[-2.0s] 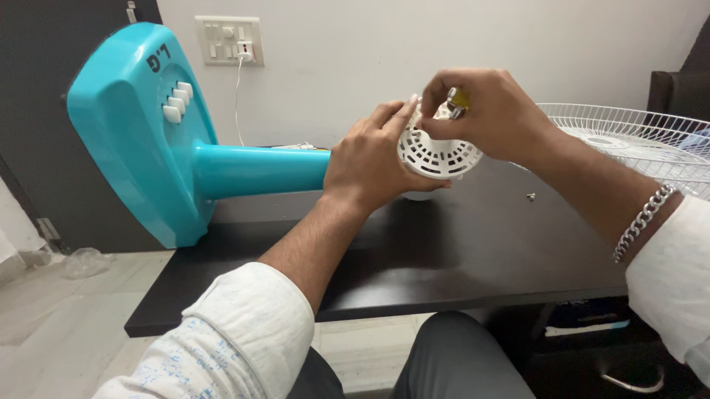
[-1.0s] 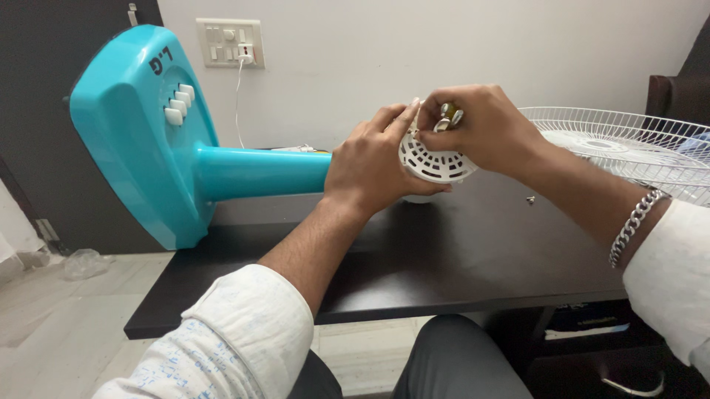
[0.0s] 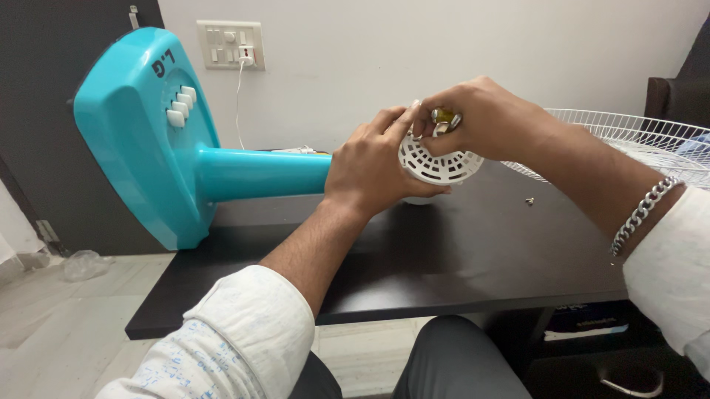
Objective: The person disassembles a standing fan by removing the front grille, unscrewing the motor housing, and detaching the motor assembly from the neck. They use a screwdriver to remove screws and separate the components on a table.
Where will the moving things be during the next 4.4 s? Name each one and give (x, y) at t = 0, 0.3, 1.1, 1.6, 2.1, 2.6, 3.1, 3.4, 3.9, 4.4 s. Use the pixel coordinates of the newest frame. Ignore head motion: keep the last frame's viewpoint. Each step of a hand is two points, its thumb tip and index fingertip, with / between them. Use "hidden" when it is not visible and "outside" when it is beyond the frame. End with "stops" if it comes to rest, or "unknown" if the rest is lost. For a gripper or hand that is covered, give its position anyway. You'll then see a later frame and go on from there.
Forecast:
yellow-handled screwdriver: (445, 117) (446, 117) (446, 118) (479, 106) (585, 105) (574, 191) (562, 188) stops
small metal screw: (417, 139) (416, 138) (416, 136) (430, 116) (531, 122) (547, 206) (530, 205) (533, 206) (526, 210) (532, 207)
right hand: (428, 150)/(420, 130) (425, 149)/(417, 130) (426, 147)/(422, 127) (436, 118)/(440, 106) (540, 123)/(543, 120) (546, 207)/(550, 205) (534, 202)/(537, 205) (535, 202)/(540, 202) (529, 216)/(530, 211) (539, 213)/(539, 206)

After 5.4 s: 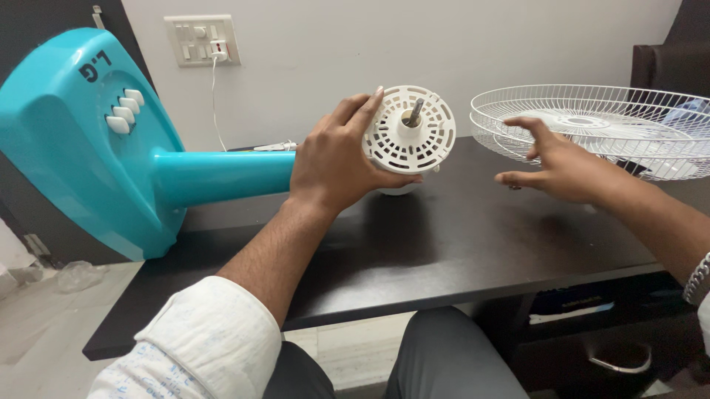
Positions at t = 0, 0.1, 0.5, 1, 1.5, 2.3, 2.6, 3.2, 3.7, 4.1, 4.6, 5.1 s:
teal table fan with white motor housing: (209, 177) (208, 178) (209, 178) (213, 179) (213, 178) (212, 180) (212, 182) (217, 179) (220, 186) (208, 192) (215, 183) (218, 182)
yellow-handled screwdriver: (532, 141) (530, 138) (463, 122) (462, 120) (462, 119) (469, 130) (469, 125) (459, 114) (451, 140) (444, 160) (458, 150) hidden
left hand: (419, 183)/(376, 95) (417, 184)/(374, 96) (417, 181)/(376, 93) (405, 193)/(350, 71) (387, 186)/(345, 153) (391, 188)/(355, 141) (393, 190)/(353, 143) (392, 183)/(347, 145) (399, 185)/(345, 91) (424, 171)/(394, 66) (440, 159)/(397, 77) (389, 150)/(389, 102)
right hand: (498, 182)/(508, 126) (477, 189)/(477, 145) (418, 198)/(422, 128) (408, 187)/(421, 111) (414, 186)/(451, 80) (415, 181)/(423, 113) (418, 177)/(424, 113) (419, 174)/(444, 74) (400, 172)/(416, 111) (399, 173)/(421, 107) (414, 170)/(425, 117) (418, 166)/(429, 115)

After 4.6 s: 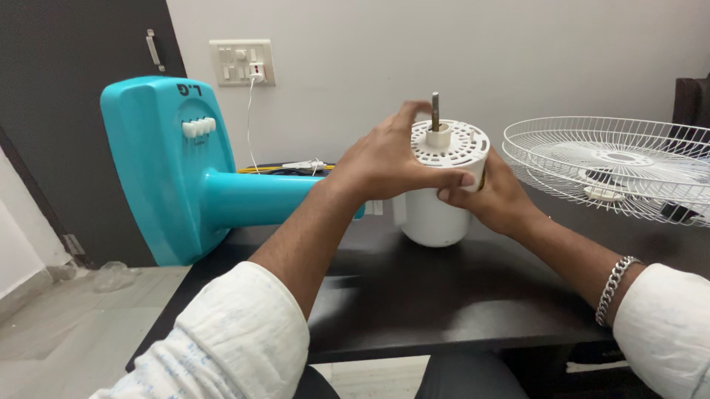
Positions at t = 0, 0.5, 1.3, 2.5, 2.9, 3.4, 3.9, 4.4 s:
teal table fan with white motor housing: (253, 199) (255, 199) (241, 199) (220, 189) (215, 191) stops
left hand: (467, 189)/(427, 109) (417, 177)/(419, 132) (411, 202)/(406, 116) (420, 184)/(390, 174) (420, 188)/(398, 176) (417, 197)/(395, 178) (414, 203)/(391, 181) (395, 184)/(378, 162)
right hand: (439, 197)/(452, 147) (444, 193)/(456, 144) (440, 215)/(457, 147) (432, 227)/(456, 147) stops

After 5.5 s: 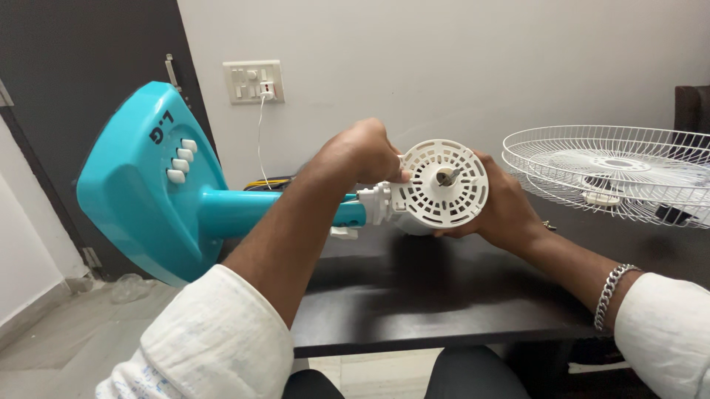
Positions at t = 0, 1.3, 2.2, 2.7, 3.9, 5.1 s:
teal table fan with white motor housing: (242, 212) (207, 194) (219, 197) (216, 199) (254, 215) (264, 206)
yellow-handled screwdriver: hidden hidden hidden hidden (482, 191) (586, 204)
left hand: (407, 180)/(395, 163) (404, 202)/(374, 182) (400, 204)/(383, 169) (413, 214)/(401, 147) (446, 222)/(452, 101) (448, 187)/(436, 160)
right hand: (435, 231)/(457, 154) (431, 233)/(454, 156) (432, 230)/(456, 155) (430, 229)/(453, 155) (436, 220)/(472, 128) (583, 213)/(578, 184)

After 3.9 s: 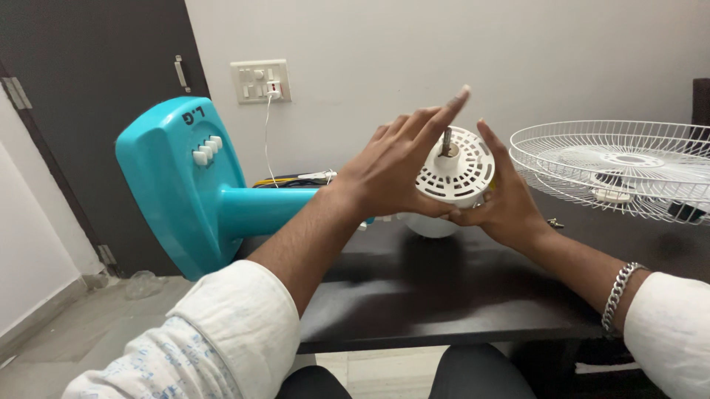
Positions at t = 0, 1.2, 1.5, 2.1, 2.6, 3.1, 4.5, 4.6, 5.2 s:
yellow-handled screwdriver: (491, 186) (600, 200) (588, 191) (596, 226) (598, 231) (602, 240) stops
left hand: (454, 218)/(460, 95) (456, 183)/(444, 156) (458, 180)/(443, 156) (467, 191)/(452, 98) (452, 202)/(401, 78) (427, 207)/(398, 108) (437, 201)/(465, 144) (440, 197)/(461, 157) (460, 181)/(460, 163)
right hand: (444, 216)/(481, 122) (597, 209)/(591, 180) (577, 196)/(570, 179) (598, 237)/(577, 223) (463, 214)/(498, 135) (437, 209)/(460, 141) (437, 202)/(459, 144) (437, 203)/(456, 145) (435, 204)/(453, 146)

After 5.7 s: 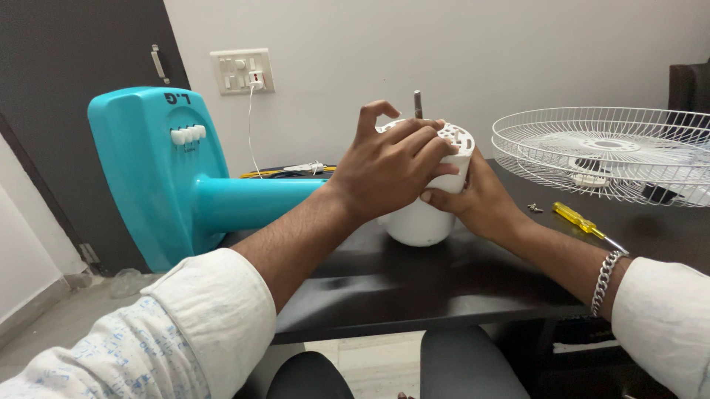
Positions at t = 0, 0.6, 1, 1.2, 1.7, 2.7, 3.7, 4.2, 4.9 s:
left hand: (455, 165)/(443, 148) (459, 158)/(438, 148) (461, 159)/(438, 151) (461, 158)/(437, 150) (459, 152)/(438, 144) (462, 175)/(452, 144) (476, 183)/(464, 137) (439, 204)/(412, 70) (435, 213)/(424, 80)
right hand: (424, 195)/(438, 142) (424, 195)/(436, 140) (425, 195)/(436, 139) (425, 195)/(436, 140) (424, 197)/(438, 141) (432, 200)/(448, 141) (434, 208)/(459, 130) (429, 205)/(458, 134) (431, 210)/(459, 138)

